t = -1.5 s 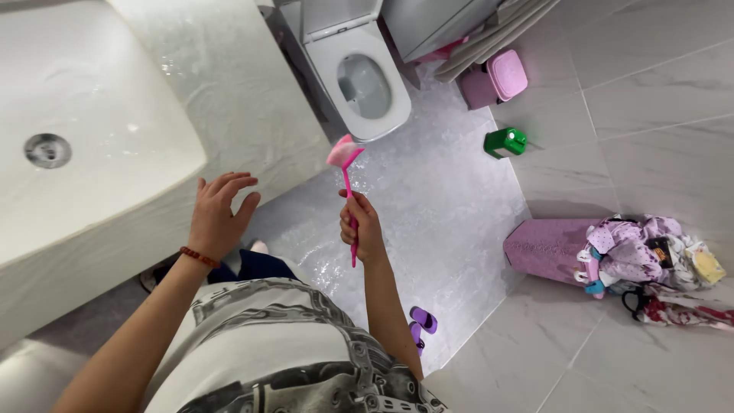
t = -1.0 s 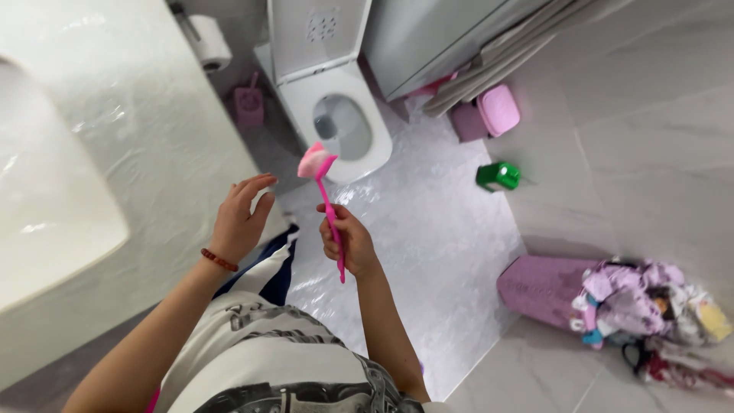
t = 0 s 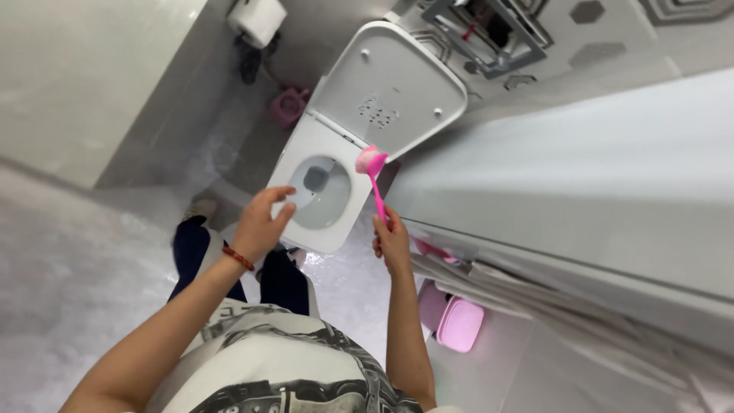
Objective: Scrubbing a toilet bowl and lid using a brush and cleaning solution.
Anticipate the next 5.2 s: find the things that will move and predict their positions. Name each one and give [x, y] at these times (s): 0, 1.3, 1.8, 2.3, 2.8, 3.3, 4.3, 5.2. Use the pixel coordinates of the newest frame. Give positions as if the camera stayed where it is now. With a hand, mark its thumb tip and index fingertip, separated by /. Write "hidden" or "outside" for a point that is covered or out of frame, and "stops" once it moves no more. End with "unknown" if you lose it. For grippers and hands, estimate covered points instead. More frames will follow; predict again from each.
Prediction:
pink scrub brush: [376, 193] [418, 100] [407, 89] [446, 116] [365, 114] [366, 96] [360, 110] [383, 98]
left hand: [292, 206]/[292, 190] [386, 75]/[377, 72] [359, 94]/[358, 85] [352, 102]/[354, 94] [347, 103]/[347, 85] [318, 170]/[317, 159] [312, 178]/[312, 169] [331, 179]/[331, 170]
right hand: [373, 218]/[378, 207] [417, 118]/[422, 123] [406, 104]/[404, 109] [441, 126]/[439, 133] [366, 125]/[370, 131] [366, 110]/[372, 115] [365, 122]/[377, 123] [383, 112]/[390, 118]

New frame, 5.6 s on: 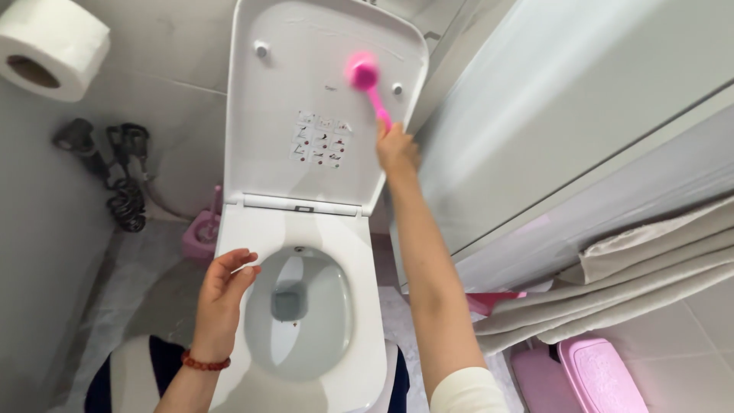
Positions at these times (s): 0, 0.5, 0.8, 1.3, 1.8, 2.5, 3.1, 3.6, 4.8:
pink scrub brush: [376, 101] [398, 158] [388, 190] [373, 191] [353, 104] [324, 143] [338, 174] [384, 162] [422, 153]
left hand: [247, 273]/[247, 255] [293, 253]/[295, 237] [330, 209]/[330, 195] [346, 182]/[346, 170] [276, 204]/[272, 192] [280, 210]/[275, 196] [291, 224]/[286, 210] [299, 236]/[297, 223] [306, 254]/[308, 242]
right hand: [381, 118]/[393, 134] [395, 175]/[393, 192] [386, 204]/[383, 220] [374, 203]/[373, 219] [348, 128]/[352, 128] [327, 166]/[339, 172] [346, 194]/[357, 197] [384, 180]/[387, 191] [419, 173]/[420, 184]

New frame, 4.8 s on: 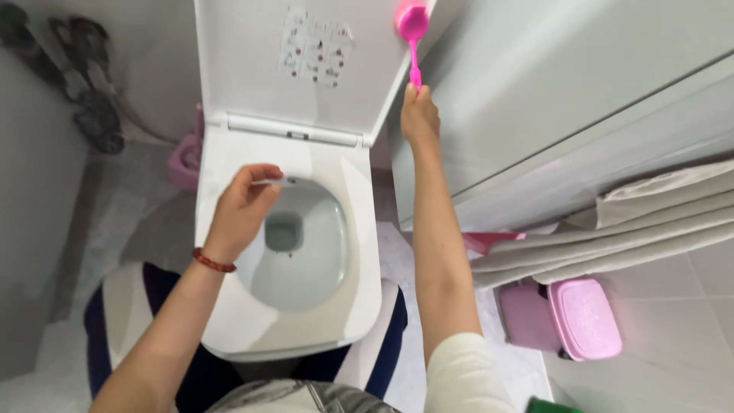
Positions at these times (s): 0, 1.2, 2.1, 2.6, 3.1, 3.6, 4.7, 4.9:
pink scrub brush: [414, 57] [260, 141] [294, 150] [308, 156] [350, 155] [321, 162] [283, 161] [323, 164]
left hand: [276, 189]/[277, 174] [255, 204]/[257, 192] [241, 183]/[232, 167] [252, 187]/[248, 174] [241, 198]/[237, 171] [244, 181]/[245, 173] [243, 172]/[244, 169] [241, 174]/[240, 172]
right hand: [411, 84]/[412, 98] [270, 156]/[280, 170] [300, 163]/[316, 173] [314, 169]/[330, 180] [357, 167]/[371, 176] [331, 171]/[340, 184] [291, 169]/[308, 187] [325, 171]/[341, 190]

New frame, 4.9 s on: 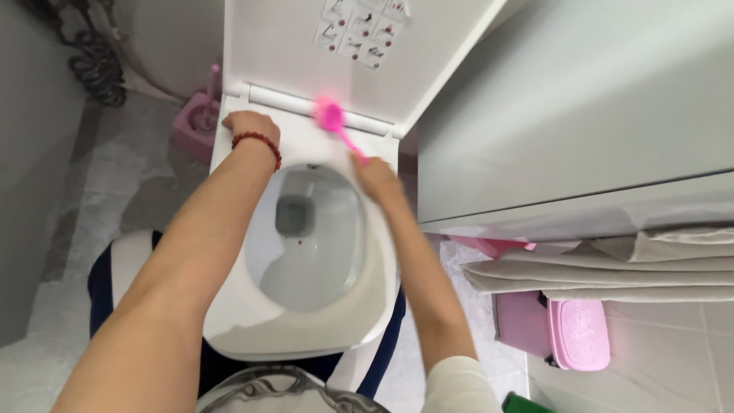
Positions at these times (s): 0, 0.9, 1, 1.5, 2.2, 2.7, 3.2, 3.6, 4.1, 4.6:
pink scrub brush: [347, 141] [361, 142] [344, 144] [315, 141] [278, 145] [398, 161] [258, 122] outside [419, 27] [396, 103]
left hand: [253, 144]/[253, 141] [258, 147]/[255, 138] [259, 145]/[254, 136] [258, 146]/[252, 138] [252, 159]/[247, 152] [263, 145]/[257, 139] [254, 140]/[249, 137] [251, 142]/[247, 135] [255, 138]/[249, 132] [252, 136]/[248, 133]
right hand: [350, 150]/[363, 172] [372, 155]/[380, 161] [350, 161]/[362, 164] [321, 160]/[332, 166] [293, 167]/[303, 171] [396, 172]/[406, 186] [268, 137]/[284, 142] outside [416, 48]/[422, 65] [375, 138]/[388, 142]

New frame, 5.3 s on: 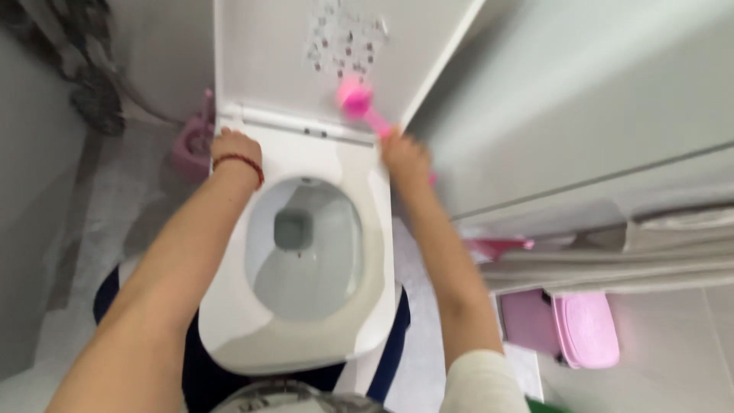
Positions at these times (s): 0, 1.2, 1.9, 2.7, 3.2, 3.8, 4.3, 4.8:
pink scrub brush: [378, 124] [374, 179] [367, 191] hidden hidden hidden hidden hidden
left hand: [247, 151]/[243, 148] [260, 208]/[234, 161] [220, 190]/[212, 166] unknown
right hand: [383, 135]/[397, 134] [379, 189]/[389, 200] [370, 207]/[383, 218] unknown

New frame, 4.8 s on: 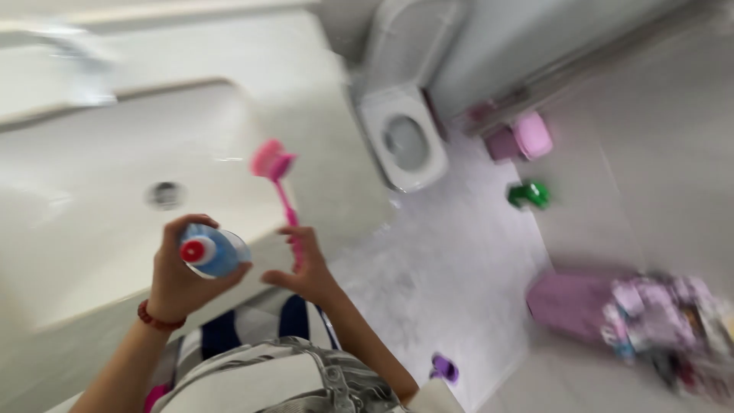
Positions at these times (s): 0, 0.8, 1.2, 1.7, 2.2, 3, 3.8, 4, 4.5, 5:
pink scrub brush: [286, 202] [501, 204] [465, 145] [416, 140] [401, 157] [398, 162] [400, 168] [406, 172] [415, 173] [414, 171]
blue cleaner bottle with red cap: [214, 252] [477, 248] [492, 194] [454, 155] [422, 151] [393, 150] [419, 201] [430, 205] [448, 192] [442, 162]
left hand: [246, 267]/[202, 219] [489, 218]/[487, 223] [472, 151]/[474, 155] [420, 141]/[422, 144] [404, 158]/[406, 160] [401, 160]/[402, 161] [406, 167]/[406, 169] [412, 171]/[411, 173] [422, 173]/[420, 174] [421, 171]/[419, 172]
right hand: [273, 269]/[298, 223] [488, 253]/[493, 231] [504, 196]/[499, 181] [461, 151]/[460, 145] [424, 148]/[425, 149] [399, 148]/[399, 139] [423, 198]/[422, 193] [433, 203]/[433, 199] [449, 189]/[453, 187] [442, 159]/[447, 155]

